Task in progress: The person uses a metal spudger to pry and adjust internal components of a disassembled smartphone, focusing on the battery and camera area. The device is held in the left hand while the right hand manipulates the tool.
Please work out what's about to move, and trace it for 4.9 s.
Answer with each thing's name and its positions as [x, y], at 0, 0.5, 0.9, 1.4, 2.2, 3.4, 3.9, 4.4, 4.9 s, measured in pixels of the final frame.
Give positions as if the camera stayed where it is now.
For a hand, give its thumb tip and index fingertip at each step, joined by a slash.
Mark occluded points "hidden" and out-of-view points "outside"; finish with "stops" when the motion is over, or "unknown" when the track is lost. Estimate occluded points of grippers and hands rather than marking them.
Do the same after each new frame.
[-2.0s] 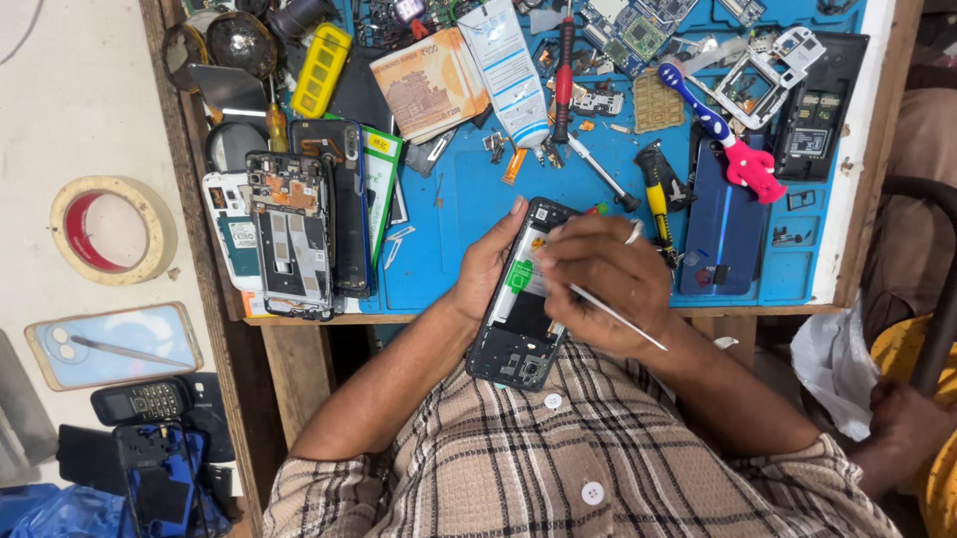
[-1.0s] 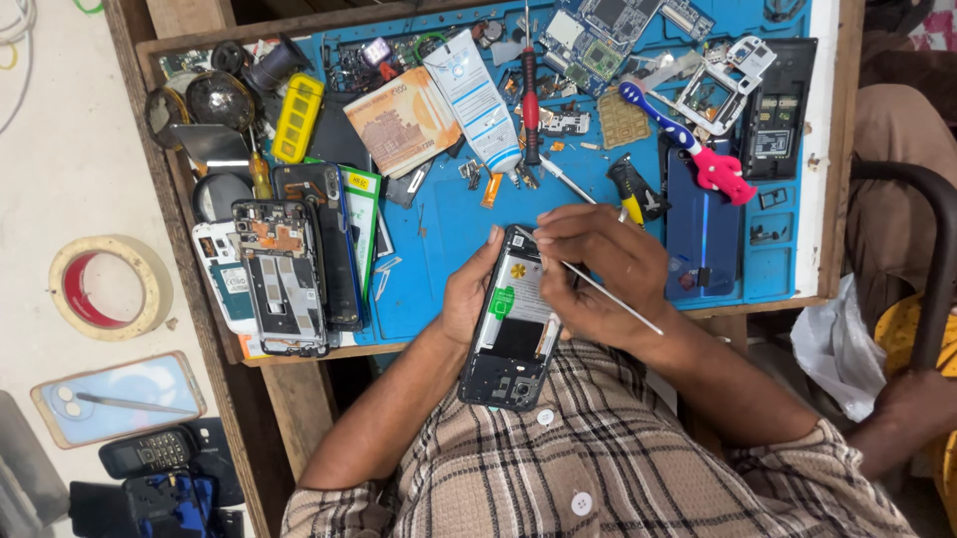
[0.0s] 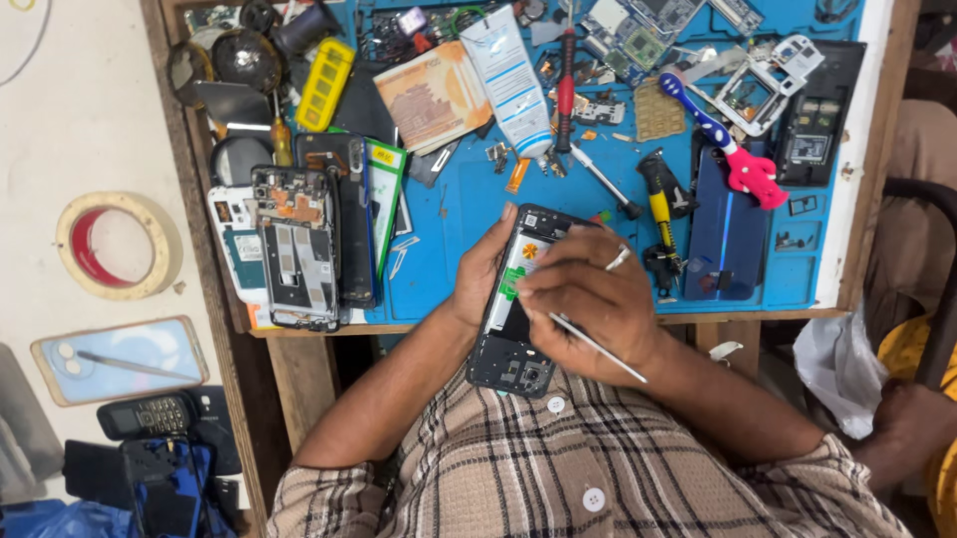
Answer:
opened black smartphone with exposed battery and green tab: [528, 300] [526, 297] [525, 298] [520, 313] [524, 309] [514, 316] [514, 312] [520, 318] [520, 318]
thin metal tweezers (prying tool): [589, 342] [554, 370] [559, 379] [577, 350] [555, 377] [593, 341] [584, 359] [608, 312] [606, 310]
left hand: [505, 201]/[559, 230] [492, 200]/[578, 210] [490, 204]/[575, 222] [499, 212]/[545, 246] [494, 214]/[574, 229] [501, 221]/[550, 239] [495, 222]/[555, 241] stops
right hand: [525, 300]/[532, 300] [504, 342]/[510, 342] [505, 355]/[508, 356] [512, 308]/[521, 309] [503, 352]/[507, 359] [521, 310]/[537, 307] [514, 313]/[527, 321] [536, 273]/[547, 269] [539, 277]/[550, 274]

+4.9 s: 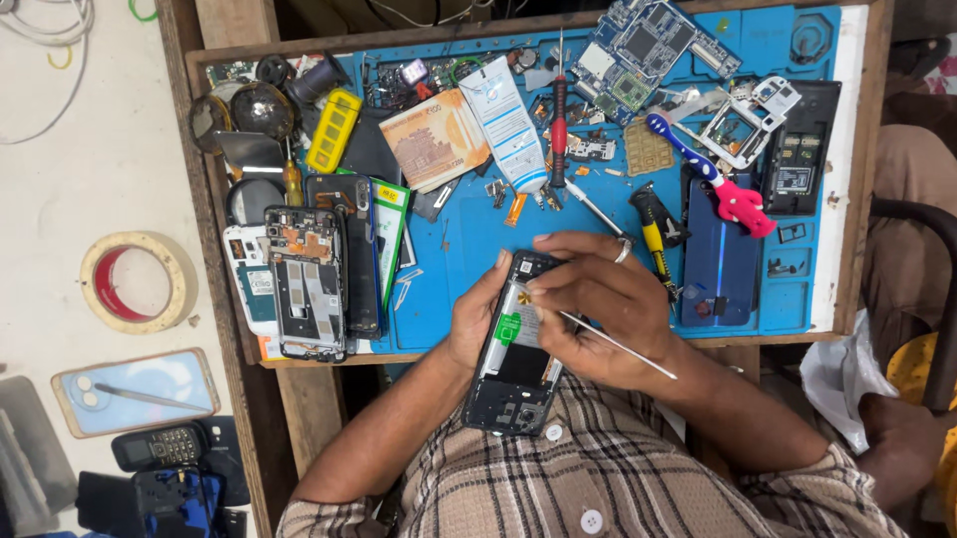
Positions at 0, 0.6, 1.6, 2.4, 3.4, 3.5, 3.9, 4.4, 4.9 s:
opened black smartphone with exposed battery and green tab: [523, 342] [528, 335] [530, 347] [537, 353] [536, 357] [536, 355] [538, 348] [531, 344] [535, 317]
thin metal tweezers (prying tool): [603, 335] [581, 271] hidden [592, 260] [586, 270] [594, 266] [643, 235] [672, 243] [692, 257]
left hand: [498, 257]/[551, 271] [508, 253]/[578, 287] [521, 257]/[568, 281] [520, 259]/[589, 289] [523, 264]/[590, 269] [525, 263]/[591, 266] [517, 257]/[605, 289] [496, 263]/[590, 284] [499, 260]/[584, 260]
right hand: [539, 302]/[549, 300] [542, 289]/[535, 269] [580, 355]/[571, 340] [543, 290]/[551, 258] [549, 278]/[543, 259] [557, 272]/[551, 255] [590, 233]/[610, 226] [634, 223]/[640, 197] [648, 247]/[652, 232]

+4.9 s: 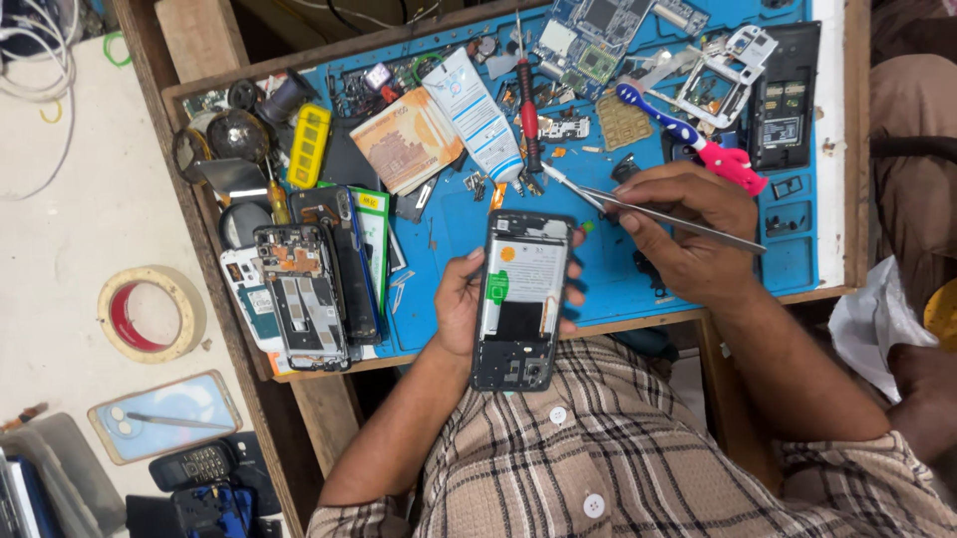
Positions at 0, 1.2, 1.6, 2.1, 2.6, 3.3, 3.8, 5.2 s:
opened black smartphone with exposed battery and green tab: [522, 300] [529, 264] [535, 269] [535, 277] [525, 272] [532, 278] [535, 278] [541, 286]
thin metal tweezers (prying tool): [671, 220] [623, 280] [617, 271] [607, 255] [628, 283] [608, 269] [638, 253] [604, 222]
left hand: [477, 248]/[567, 236] [433, 223]/[545, 192] [448, 224]/[540, 197] [453, 232]/[537, 211] [443, 228]/[540, 202] [450, 238]/[536, 214] [447, 233]/[559, 215] [462, 228]/[560, 211]
right hand: [625, 215]/[628, 199] [590, 260]/[602, 250] [584, 245]/[597, 242] [573, 231]/[586, 226] [585, 256]/[600, 248] [572, 238]/[582, 233] [598, 231]/[610, 222] [580, 249]/[561, 189]

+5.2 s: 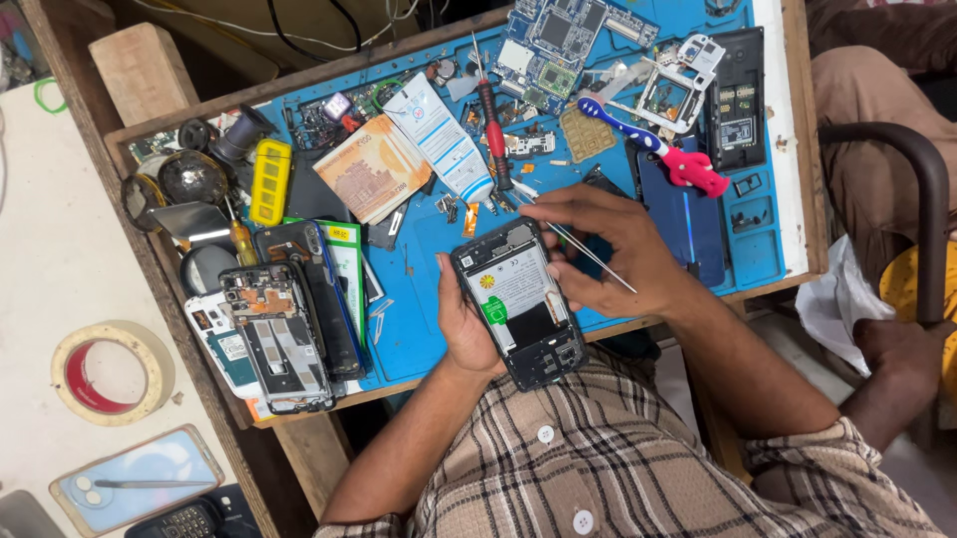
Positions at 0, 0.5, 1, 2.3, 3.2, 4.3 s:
thin metal tweezers (prying tool): [574, 239] [583, 231] [616, 274] [592, 320] [601, 274] [602, 291]
right hand: [553, 268]/[528, 210] [548, 228]/[529, 206] [584, 260]/[592, 234] [566, 292]/[575, 285] [567, 272]/[575, 248] [565, 269]/[583, 264]

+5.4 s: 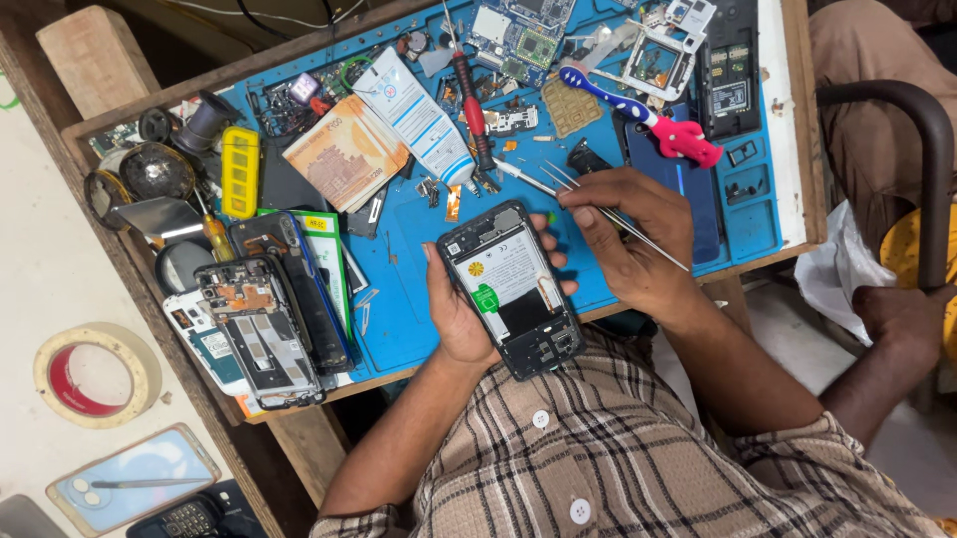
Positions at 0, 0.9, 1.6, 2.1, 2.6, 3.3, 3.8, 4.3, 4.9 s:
opened black smartphone with exposed battery and green tab: [510, 290] [506, 280] [455, 272] [546, 326] [529, 301] [519, 300] [512, 305] stops
thin metal tweezers (prying tool): [616, 217] [571, 252] [612, 263] [643, 229] [616, 225] [579, 282] [575, 281] [573, 278] [565, 290]
left hand: [422, 241]/[535, 215] [420, 243]/[507, 210] [362, 346]/[407, 207] [410, 272]/[553, 244] [489, 230]/[572, 244] [483, 230]/[543, 234] [478, 234]/[541, 247] [476, 236]/[541, 250] [473, 239]/[531, 250]
right hand: [577, 207]/[570, 198] [536, 226]/[545, 220] [570, 262]/[551, 231] [593, 237]/[561, 234] [592, 226]/[594, 186] [539, 276]/[550, 272] [538, 264]/[551, 265] [533, 263]/[547, 256] [527, 274]/[542, 268]

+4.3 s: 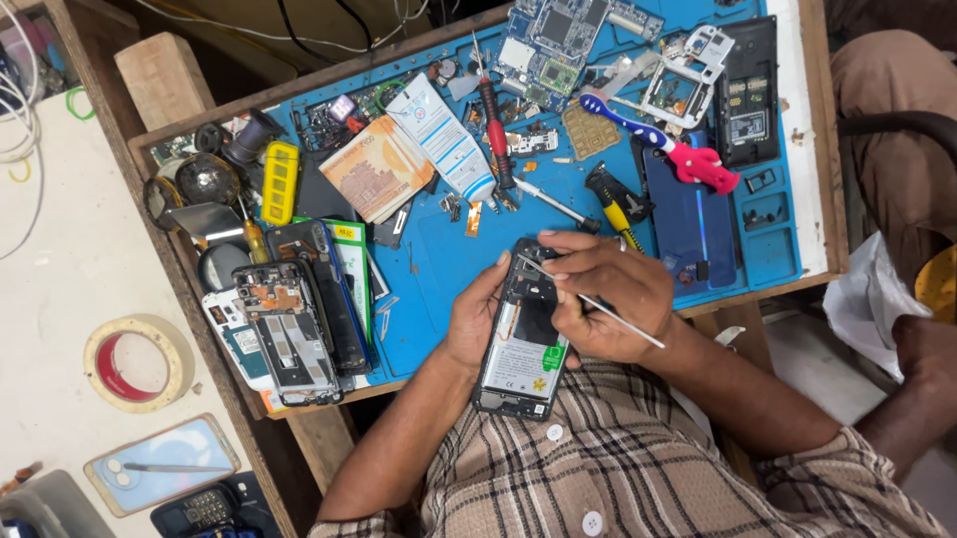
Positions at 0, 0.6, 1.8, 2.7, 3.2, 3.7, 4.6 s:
right hand: [553, 285]/[567, 279] [546, 296]/[561, 291] [552, 304]/[562, 302] [551, 298]/[557, 299] [554, 302]/[566, 303] stops

